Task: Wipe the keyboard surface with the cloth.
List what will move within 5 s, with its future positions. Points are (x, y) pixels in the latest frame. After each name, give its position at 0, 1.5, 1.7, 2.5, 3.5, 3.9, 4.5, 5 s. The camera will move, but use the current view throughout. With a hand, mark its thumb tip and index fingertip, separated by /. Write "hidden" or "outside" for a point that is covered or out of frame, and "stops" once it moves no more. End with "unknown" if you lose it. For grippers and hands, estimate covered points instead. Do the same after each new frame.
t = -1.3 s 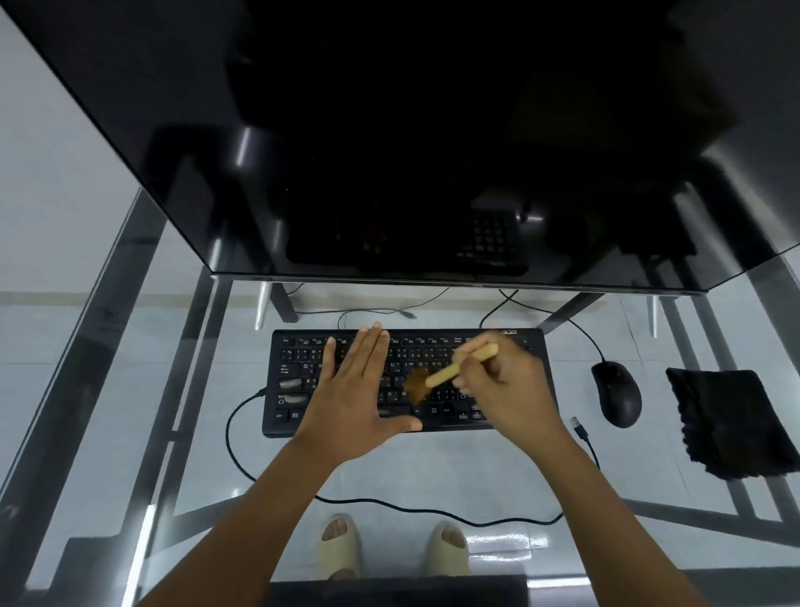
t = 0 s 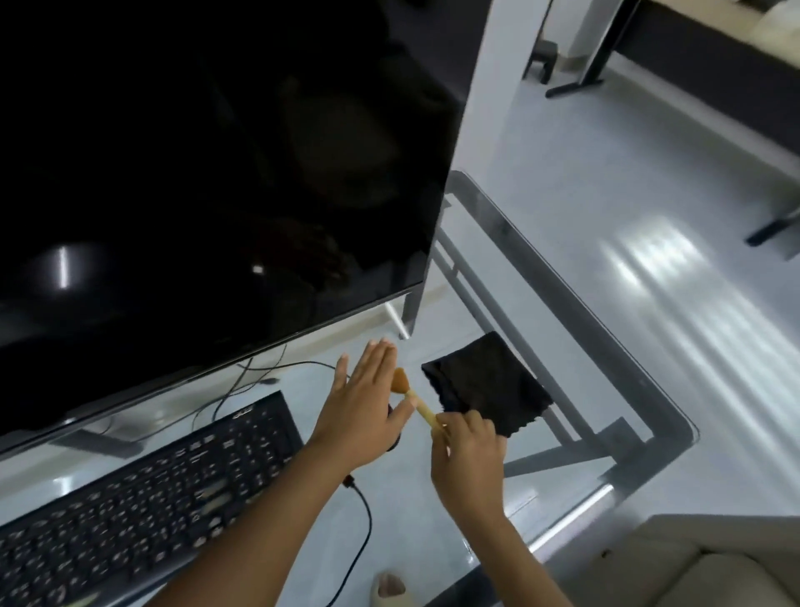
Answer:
yellow-handled brush: (421, 408) (434, 419) stops
black cleaning cloth: (488, 383) (159, 469) (77, 550) (103, 545) (126, 485) (90, 498) outside (6, 520)
left hand: (415, 390)/(391, 337) (60, 574)/(33, 506) outside outside outside outside outside outside
right hand: (436, 436)/(439, 427) (188, 468)/(171, 440) (92, 531)/(114, 503) (115, 575)/(92, 552) (125, 513)/(120, 487) (92, 537)/(86, 503) outside (26, 542)/(12, 508)

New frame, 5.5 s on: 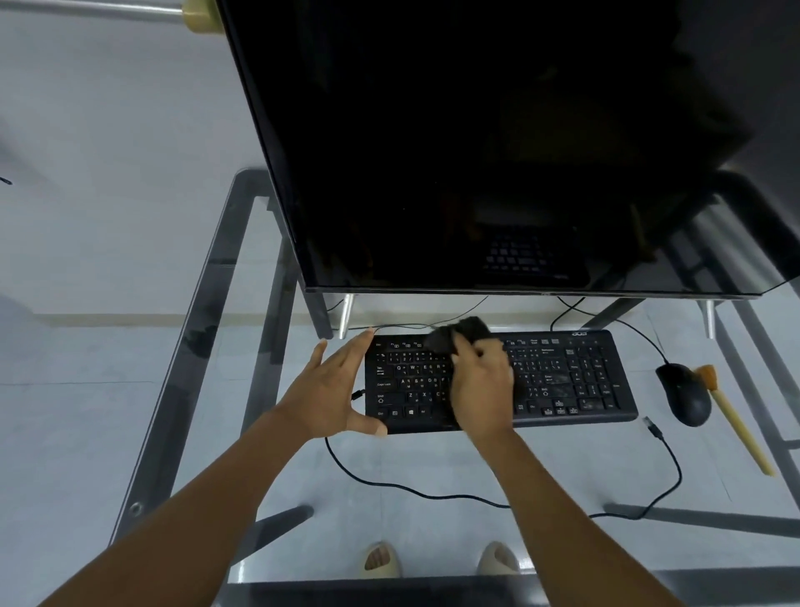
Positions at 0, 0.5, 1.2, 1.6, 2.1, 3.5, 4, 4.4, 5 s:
black cleaning cloth: (460, 340) (450, 372) (466, 371) (420, 394) (461, 371) (558, 338) (551, 347) (576, 350) (616, 351)
left hand: (392, 428)/(372, 324) (388, 437)/(374, 328) (391, 438)/(381, 327) (384, 438)/(373, 329) (385, 436)/(374, 329) (460, 378)/(446, 345) stops
right hand: (459, 365)/(457, 335) (448, 406)/(429, 377) (473, 403)/(455, 369) (423, 429)/(402, 410) (460, 401)/(444, 377) (540, 352)/(545, 332) (533, 361)/(525, 349) (560, 365)/(556, 346) (611, 360)/(611, 341)

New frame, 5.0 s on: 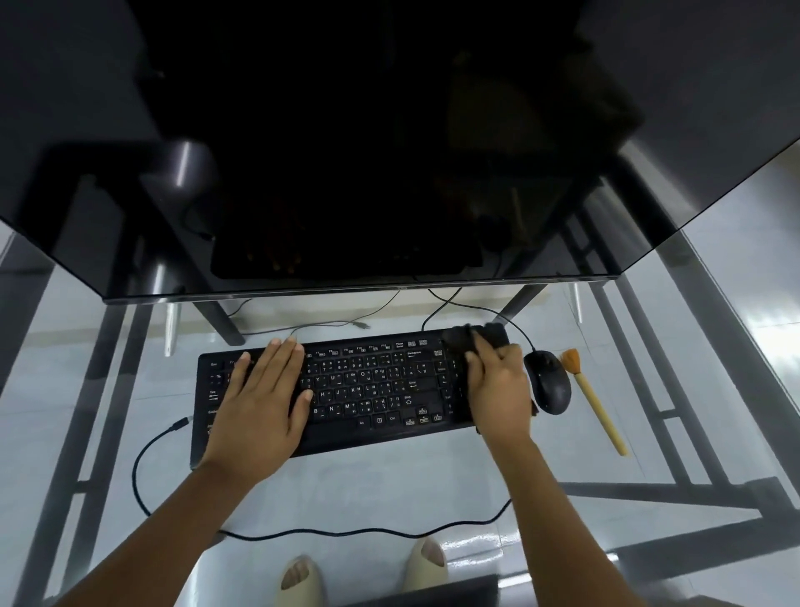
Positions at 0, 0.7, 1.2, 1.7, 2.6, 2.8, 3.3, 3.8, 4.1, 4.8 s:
black cleaning cloth: (478, 344) (412, 399) (460, 336) (479, 333) (471, 350) (391, 375) (454, 335) (476, 367) (489, 349) (467, 329)
left hand: (305, 390)/(293, 351) (348, 384)/(332, 344) (349, 384)/(332, 345) (351, 387)/(330, 346) (349, 385)/(329, 345) (347, 388)/(332, 346) (351, 388)/(333, 347) (349, 386)/(331, 345) stops
right hand: (471, 354)/(474, 333) (399, 431)/(399, 407) (459, 345)/(453, 324) (485, 348)/(484, 323) (466, 369)/(469, 341) (385, 408)/(373, 373) (455, 350)/(450, 327) (470, 391)/(474, 358) (495, 366)/(494, 346) (471, 340)/(464, 316)

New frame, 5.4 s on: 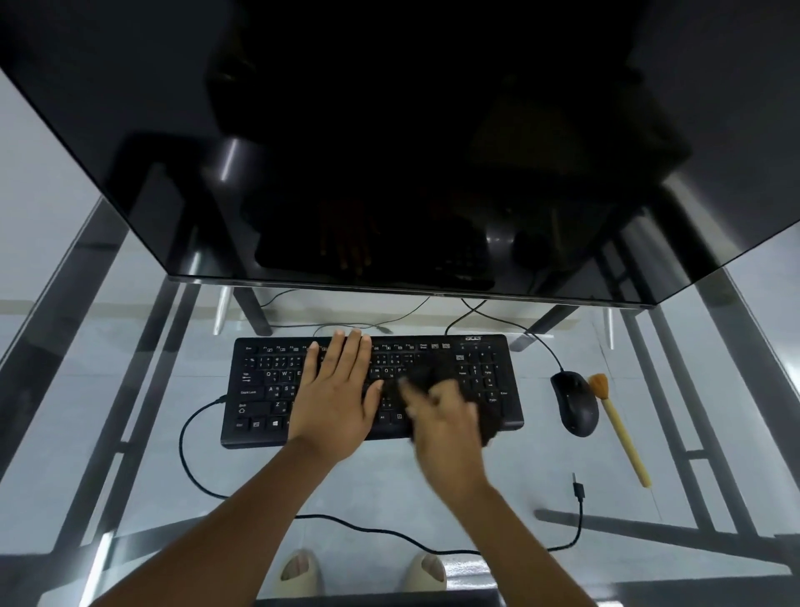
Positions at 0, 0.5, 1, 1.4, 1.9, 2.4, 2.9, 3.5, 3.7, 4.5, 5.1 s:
black cleaning cloth: (431, 379) (413, 399) (306, 390) (275, 390) (274, 357) (351, 348) (370, 344) (291, 345) (314, 348) (389, 356) (504, 358)
left hand: (376, 378)/(362, 341) (301, 450)/(264, 336) (291, 448)/(273, 331) (286, 445)/(270, 329) (268, 442)/(260, 316) (270, 441)/(263, 319) (270, 443)/(268, 325) (267, 445)/(260, 322) (267, 443)/(266, 324) (332, 374)/(328, 338) (334, 375)/(327, 340)
right hand: (412, 410)/(401, 380) (398, 438)/(377, 413) (312, 431)/(281, 404) (267, 438)/(256, 416) (265, 403)/(252, 386) (362, 370)/(341, 351) (375, 366)/(366, 344) (269, 385)/(265, 355) (324, 376)/(308, 349) (377, 387)/(361, 359) (510, 380)/(500, 353)

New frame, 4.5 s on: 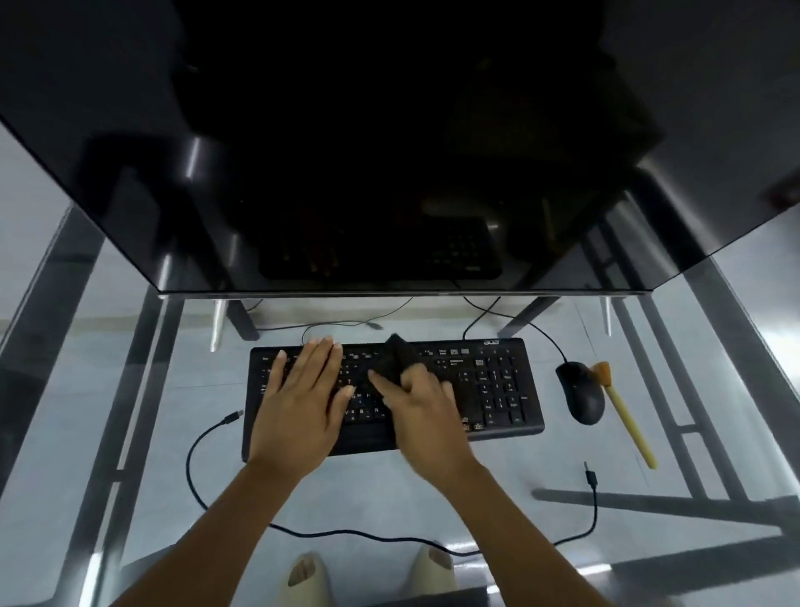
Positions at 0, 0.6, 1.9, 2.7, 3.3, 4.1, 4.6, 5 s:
black cleaning cloth: (401, 363) (514, 356) (539, 368) (509, 346) (501, 398) (470, 361) (370, 415) (343, 401)
left hand: (344, 386)/(335, 348) (346, 386)/(335, 350) (425, 402)/(422, 364) (425, 404)/(418, 365) (427, 402)/(419, 364) (435, 404)/(419, 356) (333, 445)/(298, 336) (316, 453)/(296, 337)
right hand: (391, 396)/(373, 367) (521, 378)/(509, 351) (542, 389)/(535, 359) (515, 370)/(509, 337) (509, 416)/(485, 390) (478, 387)/(455, 355) (373, 459)/(353, 442) (351, 454)/(317, 412)

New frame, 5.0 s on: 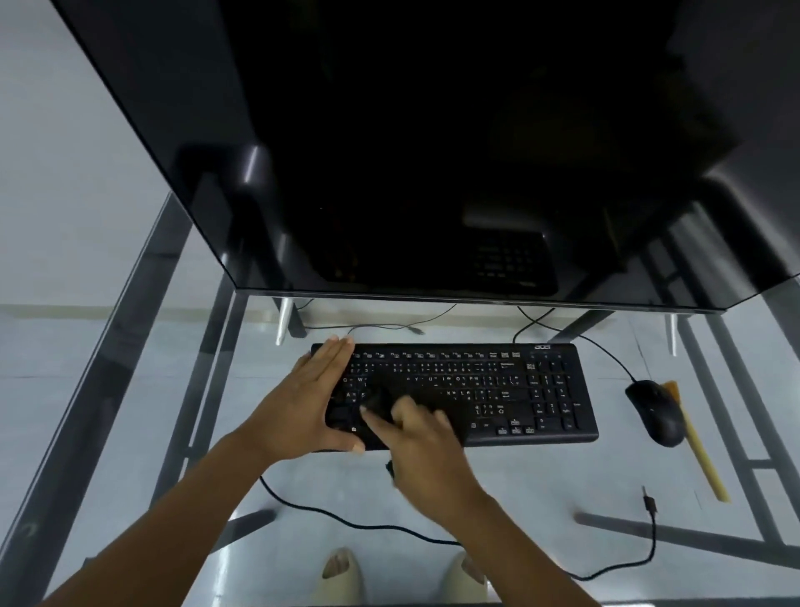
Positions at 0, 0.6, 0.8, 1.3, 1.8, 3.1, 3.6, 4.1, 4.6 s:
black cleaning cloth: (394, 399) (428, 336) (362, 350) (341, 388) (399, 423) (337, 379) (401, 374) (415, 369) (460, 367)
left hand: (368, 447)/(353, 335) (345, 447)/(337, 329) (341, 449)/(331, 324) (328, 452)/(330, 326) (331, 451)/(335, 332) (329, 454)/(334, 333) (380, 376)/(371, 335) (379, 386)/(370, 350) (391, 391)/(371, 344)
right hand: (399, 452)/(370, 408) (436, 352)/(430, 324) (345, 389)/(334, 353) (332, 435)/(312, 417) (396, 458)/(380, 442) (314, 433)/(304, 411) (394, 401)/(387, 379) (402, 401)/(395, 372) (458, 396)/(445, 365)

